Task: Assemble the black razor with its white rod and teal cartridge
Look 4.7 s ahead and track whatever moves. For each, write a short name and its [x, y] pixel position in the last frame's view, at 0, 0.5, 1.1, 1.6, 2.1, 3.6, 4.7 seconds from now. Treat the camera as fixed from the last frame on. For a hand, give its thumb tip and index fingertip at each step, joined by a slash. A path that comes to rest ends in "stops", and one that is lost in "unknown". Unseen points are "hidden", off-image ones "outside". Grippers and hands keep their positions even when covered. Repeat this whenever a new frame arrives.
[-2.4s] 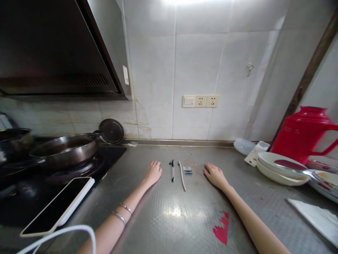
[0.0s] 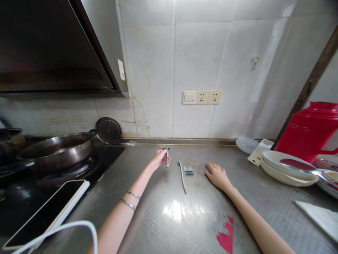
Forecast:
left hand: [168, 152]/[169, 155] [167, 154]/[169, 159] [166, 152]/[166, 161] [165, 152]/[164, 161] [166, 152]/[165, 161] [170, 148]/[170, 158] [170, 148]/[171, 158]
right hand: [207, 170]/[206, 165] [207, 170]/[205, 166] [206, 170]/[206, 166] [206, 170]/[205, 166] [206, 170]/[205, 166] [174, 151]/[171, 150] [175, 149]/[172, 148]

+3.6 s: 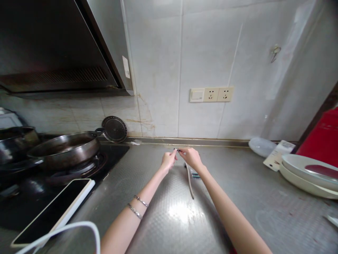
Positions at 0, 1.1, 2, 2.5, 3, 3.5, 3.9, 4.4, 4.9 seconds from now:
black and silver razor handle: [174, 155] [175, 153] [172, 149] [170, 147] [171, 146] [175, 149] [175, 150] [175, 150] [172, 150]
black razor head: [179, 150] [179, 148] [182, 145] [173, 163] stops
white rod-like toothbrush: [189, 181] [189, 181] [189, 181] [189, 181] [189, 181] [189, 181] [190, 179] [190, 180] [197, 148]
right hand: [180, 152]/[177, 151] [181, 150]/[178, 149] [184, 148]/[181, 144] [177, 164]/[175, 162] [184, 156]/[180, 154] [187, 178]/[182, 167] [191, 177]/[182, 166] [190, 177]/[184, 167] [199, 153]/[194, 146]

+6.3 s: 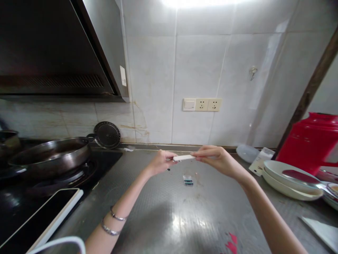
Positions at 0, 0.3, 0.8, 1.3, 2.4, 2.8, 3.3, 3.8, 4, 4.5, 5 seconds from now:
white rod-like toothbrush: [194, 156] [194, 155] [195, 154] [197, 154] [200, 153] [200, 153] [202, 152] [198, 157] [202, 154] [203, 155] [198, 158]
right hand: [198, 157]/[191, 155] [198, 156]/[191, 154] [200, 157]/[192, 154] [200, 157]/[193, 153] [204, 157]/[196, 154] [204, 156]/[196, 153] [206, 155]/[198, 151] [204, 159]/[196, 155] [207, 157]/[199, 154] [206, 158]/[198, 154] [205, 159]/[196, 156]

